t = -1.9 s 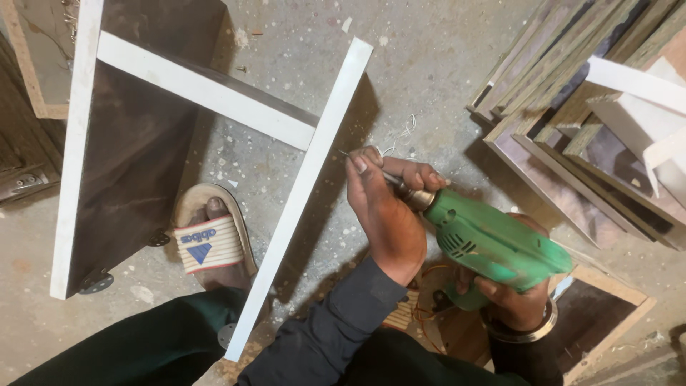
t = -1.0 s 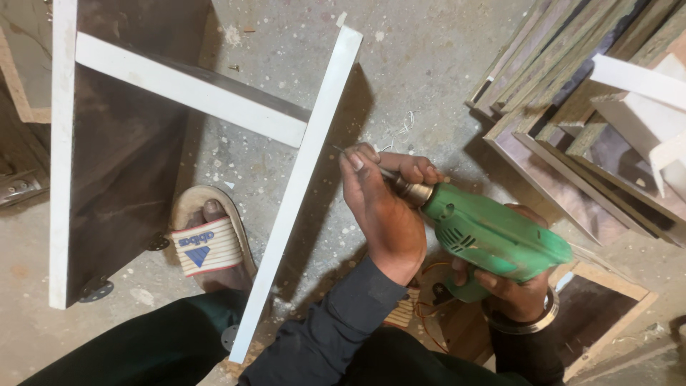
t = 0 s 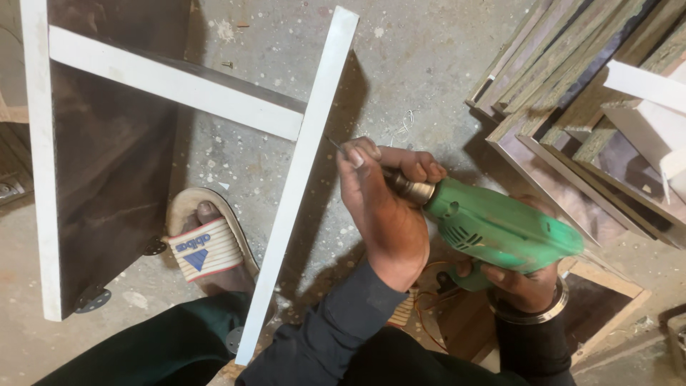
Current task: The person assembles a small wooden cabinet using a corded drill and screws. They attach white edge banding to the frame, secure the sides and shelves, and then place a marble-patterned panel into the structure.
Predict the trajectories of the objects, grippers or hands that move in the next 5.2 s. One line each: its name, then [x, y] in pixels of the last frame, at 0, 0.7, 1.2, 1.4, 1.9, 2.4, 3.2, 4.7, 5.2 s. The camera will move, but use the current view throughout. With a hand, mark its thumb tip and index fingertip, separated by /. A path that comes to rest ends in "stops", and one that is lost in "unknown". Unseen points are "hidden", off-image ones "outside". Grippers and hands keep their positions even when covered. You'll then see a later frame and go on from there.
green corded drill: [495, 231] [501, 234] [501, 229] [502, 230] [502, 227] [500, 222] [499, 218] [489, 200] [490, 191]
H-shaped wooden cabinet frame: [176, 86] [176, 86] [176, 86] [176, 86] [176, 86] [176, 86] [176, 86] [176, 86] [164, 78]
black screw: [334, 144] [338, 143] [337, 143] [337, 144] [336, 138] [333, 132] [330, 131] [330, 139] [328, 126]
left hand: [353, 148]/[380, 158] [346, 144]/[379, 153] [348, 146]/[379, 153] [351, 144]/[378, 150] [350, 138]/[381, 147] [345, 134]/[374, 143] [341, 136]/[370, 142] [338, 173]/[366, 167] [277, 65]/[251, 90]
right hand: [488, 267]/[505, 204] [492, 270]/[513, 212] [491, 267]/[512, 203] [491, 265]/[518, 205] [496, 267]/[522, 203] [494, 262]/[516, 197] [495, 258]/[516, 193] [503, 236]/[502, 167] [515, 229]/[499, 170]

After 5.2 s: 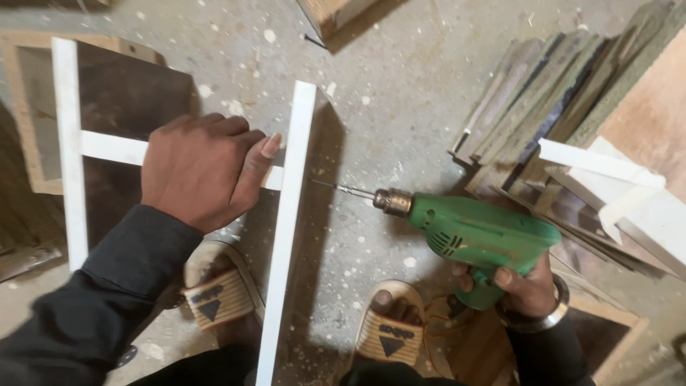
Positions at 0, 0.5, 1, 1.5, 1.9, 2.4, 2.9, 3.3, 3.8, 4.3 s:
green corded drill: [477, 236] [481, 235] [483, 236] [482, 238] [476, 238] [474, 245] [453, 238] [451, 229] [431, 253] [432, 260]
H-shaped wooden cabinet frame: [182, 163] [183, 164] [184, 165] [184, 165] [183, 167] [184, 175] [182, 177] [185, 177] [175, 155] [221, 149]
black screw: [325, 183] [334, 188] [335, 188] [334, 192] [330, 191] [335, 203] hidden hidden hidden hidden
left hand: [276, 146]/[255, 161] [281, 146]/[260, 158] [281, 147]/[262, 158] [280, 148]/[262, 159] [280, 150]/[263, 159] [280, 158]/[265, 162] [283, 162]/[261, 173] [284, 162]/[265, 171] [251, 109]/[246, 86] [102, 141]/[104, 82]
right hand: [502, 273]/[485, 215] [498, 273]/[487, 212] [498, 273]/[489, 211] [498, 275]/[490, 210] [495, 275]/[488, 211] [491, 285]/[491, 218] [451, 259]/[457, 214] [452, 268]/[466, 200] [438, 270]/[438, 209] [431, 253]/[461, 250]

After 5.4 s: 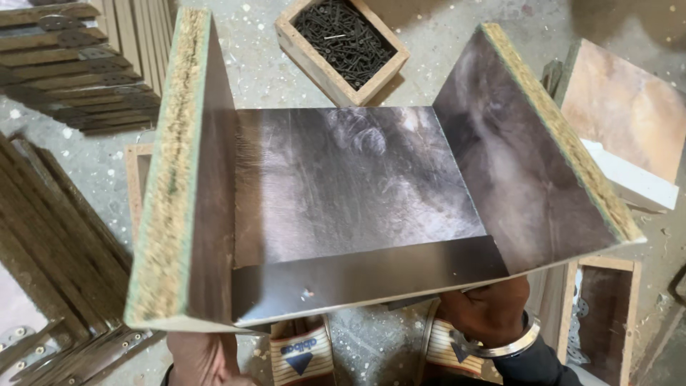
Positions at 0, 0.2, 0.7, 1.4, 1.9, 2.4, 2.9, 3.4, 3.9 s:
H-shaped wooden cabinet frame: [354, 193] [357, 191] [404, 201] [323, 167] [374, 187] [353, 182] [344, 182] stops
left hand: [201, 285]/[171, 245] [240, 294]/[186, 238] [322, 196]/[405, 107] [484, 235]/[484, 208] [500, 330]/[524, 294] [330, 273]/[233, 254] [315, 242]/[307, 217] [314, 235]/[286, 200] [301, 221]/[264, 191]
right hand: [436, 266]/[444, 253] [433, 265]/[449, 255] [455, 273]/[460, 247] [424, 308]/[420, 226] [403, 221]/[384, 197] [365, 212]/[346, 192] [363, 227]/[353, 232] [405, 204]/[400, 184] [414, 208]/[420, 193]

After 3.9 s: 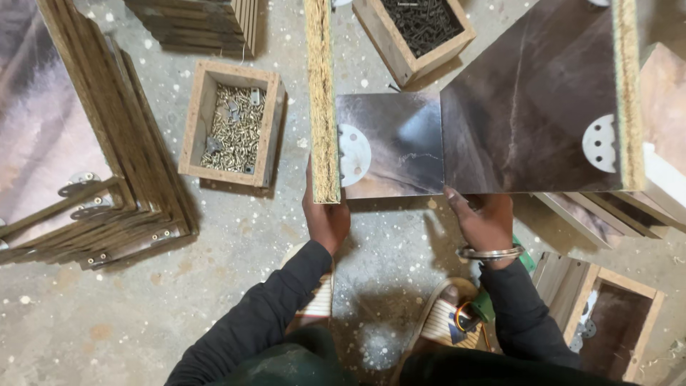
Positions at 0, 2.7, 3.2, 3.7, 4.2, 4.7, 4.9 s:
H-shaped wooden cabinet frame: [391, 145] [21, 380] [17, 374] outside outside stops
long marble-patterned panel with brackets: [45, 123] [45, 123] [45, 123] [45, 123] outside outside outside
left hand: [340, 168]/[315, 131] outside outside outside [32, 178]/outside [7, 189]/outside outside

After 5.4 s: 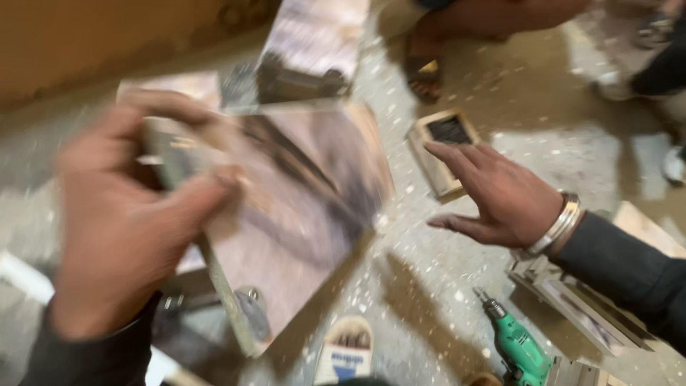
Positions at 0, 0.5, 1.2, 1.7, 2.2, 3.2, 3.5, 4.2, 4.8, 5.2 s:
long marble-patterned panel with brackets: [289, 209] [476, 246] [514, 295] [524, 300] [516, 310] [494, 331] [523, 303] [524, 292] [509, 299] [498, 302]
small square marble-patterned shelf panel: [646, 227] [646, 227] [646, 227] [646, 227] [646, 227] outside [498, 283] [504, 326] [459, 308] [451, 307]
left hand: [224, 174]/[207, 126] [522, 175]/[565, 155] [465, 385]/[489, 313] [458, 345]/[507, 311] [613, 299]/[630, 289] [583, 315]/[633, 279] [486, 272]/[467, 216] [458, 326]/[483, 318] [441, 312]/[449, 302] [441, 314]/[453, 309]
right hand: [431, 228]/[426, 140] [497, 312]/[509, 314] [492, 325]/[500, 330] [474, 368]/[517, 344] [475, 360]/[519, 344] [475, 359]/[519, 346] [485, 357]/[531, 342] [468, 376]/[517, 345] [458, 377]/[492, 344] [448, 381]/[472, 351]

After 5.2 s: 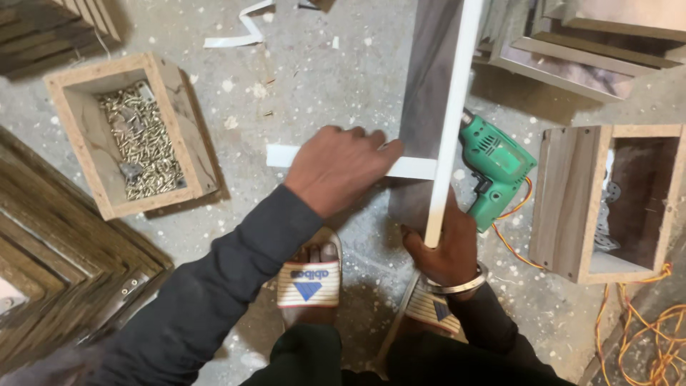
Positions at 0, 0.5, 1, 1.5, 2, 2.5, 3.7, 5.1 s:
long marble-patterned panel with brackets: [437, 102] [443, 107] [444, 114] [443, 113] [438, 114] [436, 96] [447, 83] [447, 83]
left hand: [369, 162]/[380, 147] [384, 153]/[383, 149] [381, 158]/[383, 152] [379, 161]/[386, 152] [404, 164]/[464, 145] [395, 175]/[454, 145] outside [459, 207]/[462, 200]
right hand: [409, 227]/[426, 179] [419, 223]/[430, 185] [419, 229]/[423, 194] [418, 228]/[421, 197] [411, 232]/[407, 209] [389, 239]/[412, 188] outside [508, 192]/[533, 176]

